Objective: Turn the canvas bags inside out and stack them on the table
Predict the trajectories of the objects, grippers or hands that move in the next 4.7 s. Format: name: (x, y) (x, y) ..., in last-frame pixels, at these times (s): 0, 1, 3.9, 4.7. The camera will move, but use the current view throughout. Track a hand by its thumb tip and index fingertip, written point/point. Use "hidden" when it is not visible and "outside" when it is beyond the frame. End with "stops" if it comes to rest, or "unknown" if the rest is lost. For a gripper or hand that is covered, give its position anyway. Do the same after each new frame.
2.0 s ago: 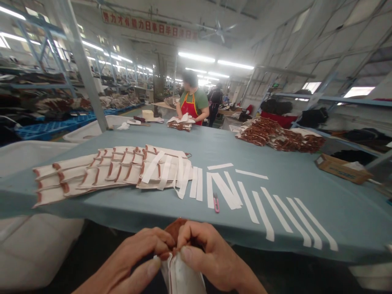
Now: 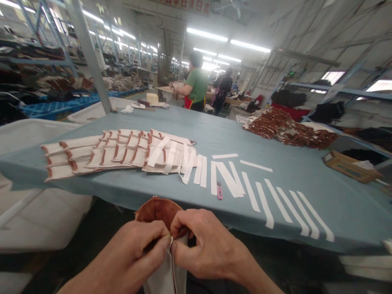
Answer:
cream canvas bag with brown lining: (165, 260) (183, 264) (165, 237) (167, 263)
left hand: (170, 238)/(150, 261) (168, 239)/(175, 254) unknown
right hand: (175, 249)/(179, 246) (169, 249)/(183, 243) (175, 237)/(174, 239) (172, 242)/(180, 241)

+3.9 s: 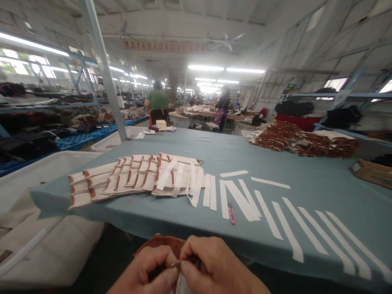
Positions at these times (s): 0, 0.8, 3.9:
cream canvas bag with brown lining: (175, 270) outside (193, 288)
right hand: (184, 269)/(184, 272) (181, 276)/(189, 275) (188, 254)/(197, 273)

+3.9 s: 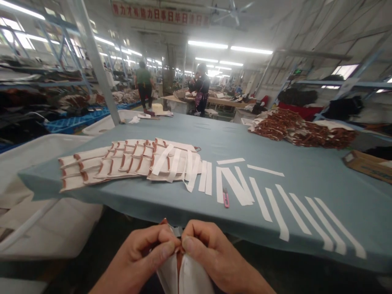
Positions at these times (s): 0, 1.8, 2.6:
cream canvas bag with brown lining: (183, 270) (171, 278) (169, 277)
left hand: (174, 243)/(166, 268) (154, 263)/(147, 290) (166, 249)/(142, 271)
right hand: (178, 239)/(188, 254) (160, 249)/(174, 257) (177, 235)/(188, 244)

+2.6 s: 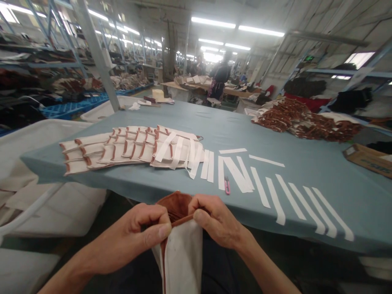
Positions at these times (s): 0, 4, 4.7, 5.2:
cream canvas bag with brown lining: (179, 249) (135, 225) (172, 253) (172, 252)
white fabric strip: (165, 146) (169, 202) (197, 226) (188, 220)
left hand: (176, 225)/(153, 243) (159, 208)/(156, 203) (184, 214)/(176, 230) (188, 219)/(177, 233)
right hand: (185, 214)/(195, 222) (158, 184)/(161, 171) (187, 204)/(182, 219) (176, 209)/(185, 219)

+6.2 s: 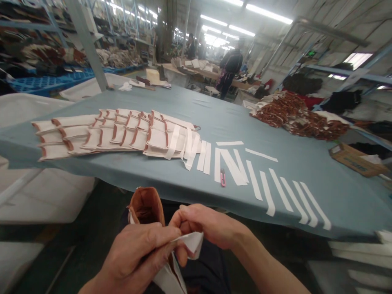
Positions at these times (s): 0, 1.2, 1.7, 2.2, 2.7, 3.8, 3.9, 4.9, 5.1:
cream canvas bag with brown lining: (156, 245) (142, 246) (140, 249) (165, 238) (169, 235) (161, 233) (161, 231) (156, 233) (159, 264)
white fabric strip: (191, 243) (167, 275) (155, 271) (189, 225) (190, 223) (182, 222) (181, 221) (171, 232) (174, 250)
left hand: (174, 243)/(186, 242) (126, 221)/(132, 250) (145, 239)/(140, 261) (166, 214)/(159, 238) (172, 206)/(157, 240) (164, 207)/(150, 237) (163, 206)/(149, 235) (160, 222)/(164, 231) (157, 219)/(158, 229)
right hand: (180, 205)/(172, 241) (159, 275)/(165, 275) (166, 266)/(165, 276) (181, 224)/(187, 242) (185, 215)/(189, 231) (179, 210)/(180, 226) (177, 210)/(179, 225) (166, 214)/(172, 223) (164, 208)/(172, 221)

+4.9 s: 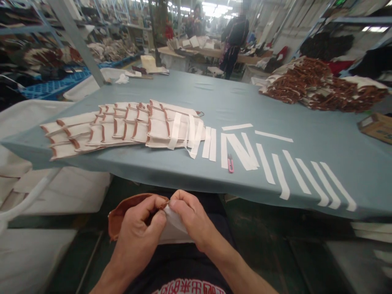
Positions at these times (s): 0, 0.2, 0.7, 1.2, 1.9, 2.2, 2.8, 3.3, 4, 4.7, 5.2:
cream canvas bag with brown lining: (160, 222) (164, 252) (159, 251) (178, 249) (175, 255) (174, 254) (178, 253) (183, 240) (177, 251) (171, 244) (171, 235)
white fabric strip: (175, 220) (179, 238) (177, 259) (163, 268) (165, 270) (174, 269) (183, 264) (214, 238) (207, 241) (201, 239) (197, 228)
left hand: (163, 212)/(168, 220) (160, 209)/(162, 219) (160, 219)/(169, 233) (158, 227)/(171, 236) (154, 221)/(161, 239) (169, 228)/(167, 246) (175, 216)/(164, 236) (147, 192)/(150, 229) (184, 199)/(171, 228) (179, 202)/(153, 220) (160, 212)/(155, 232)
right hand: (169, 204)/(176, 212) (166, 198)/(176, 210) (164, 226)/(165, 211) (153, 241)/(187, 238) (172, 226)/(181, 243) (178, 226)/(183, 243) (171, 230)/(201, 229) (207, 193)/(217, 207) (202, 184)/(208, 194) (204, 184)/(209, 193) (200, 184)/(201, 194)

